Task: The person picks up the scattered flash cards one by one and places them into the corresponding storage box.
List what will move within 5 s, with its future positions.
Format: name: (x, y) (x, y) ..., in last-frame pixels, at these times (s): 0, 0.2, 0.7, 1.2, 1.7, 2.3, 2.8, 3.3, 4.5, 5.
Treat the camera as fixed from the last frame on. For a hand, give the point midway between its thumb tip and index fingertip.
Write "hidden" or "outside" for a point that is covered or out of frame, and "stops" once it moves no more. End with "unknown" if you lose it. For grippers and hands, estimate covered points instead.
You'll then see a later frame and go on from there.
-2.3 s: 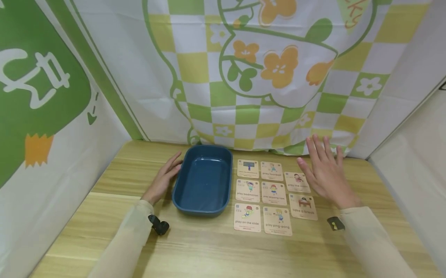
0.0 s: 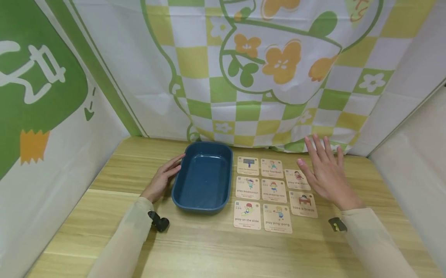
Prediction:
right hand: (294, 150) (294, 149) (296, 151) (296, 159) (295, 171) (296, 188) (298, 199) (298, 201) (302, 197) (309, 196)

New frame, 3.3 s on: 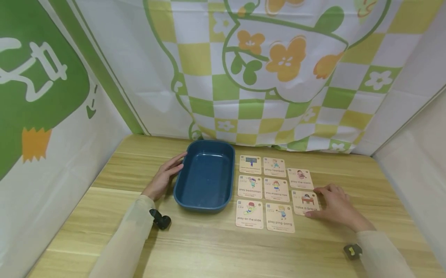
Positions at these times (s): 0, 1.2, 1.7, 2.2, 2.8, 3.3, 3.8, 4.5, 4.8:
"take a break" flash card: (306, 202) (307, 202) (309, 203) (311, 202) (311, 198) (311, 186) (308, 173) (299, 164) (293, 163)
right hand: (301, 200) (304, 196) (312, 195) (315, 195) (316, 195) (318, 185) (317, 174) (307, 166) (301, 166)

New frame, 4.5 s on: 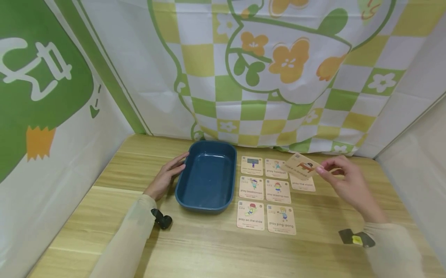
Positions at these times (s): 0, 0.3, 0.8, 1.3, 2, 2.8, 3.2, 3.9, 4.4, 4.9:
"take a break" flash card: (301, 166) (295, 165) (280, 163) (262, 160) (238, 159) (223, 170) (222, 174) (222, 183) (211, 190) (211, 190)
right hand: (309, 168) (303, 168) (288, 165) (270, 163) (248, 160) (231, 168) (228, 173) (225, 177) (226, 177) (233, 177)

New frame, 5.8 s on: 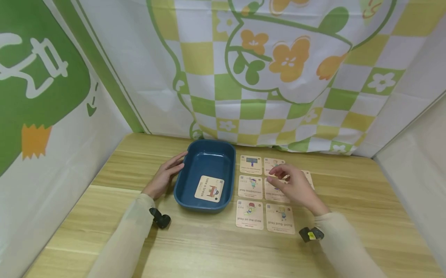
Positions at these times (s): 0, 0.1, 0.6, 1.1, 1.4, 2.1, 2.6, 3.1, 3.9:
right hand: (262, 177) (265, 176) (279, 176) (287, 176) (290, 177) (293, 178) (295, 179) (297, 180) (309, 179)

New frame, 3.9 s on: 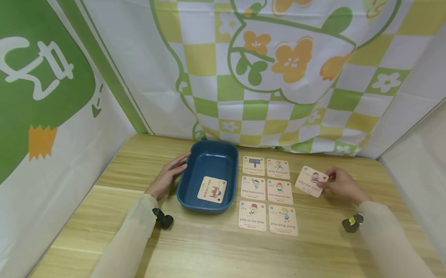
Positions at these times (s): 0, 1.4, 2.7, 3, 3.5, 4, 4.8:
"play the violin" flash card: (311, 181) (307, 172) (287, 165) (273, 165) (250, 167) (233, 167) (221, 177)
right hand: (312, 180) (312, 169) (293, 161) (282, 161) (258, 163) (241, 163) (227, 171)

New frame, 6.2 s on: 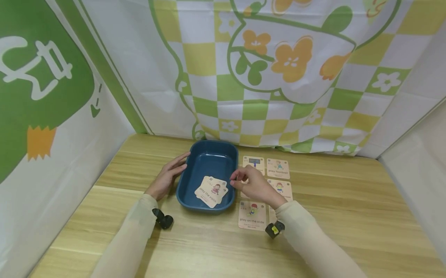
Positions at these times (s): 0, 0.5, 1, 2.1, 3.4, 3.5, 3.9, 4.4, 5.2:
"play ping-pong" flash card: (275, 215) (275, 215) (275, 215) (275, 215) (275, 215) (275, 215) (275, 215) (284, 220) (286, 220)
right hand: (225, 181) (226, 181) (234, 178) (269, 182) (279, 209) (279, 212) (280, 216) (282, 219) (284, 215)

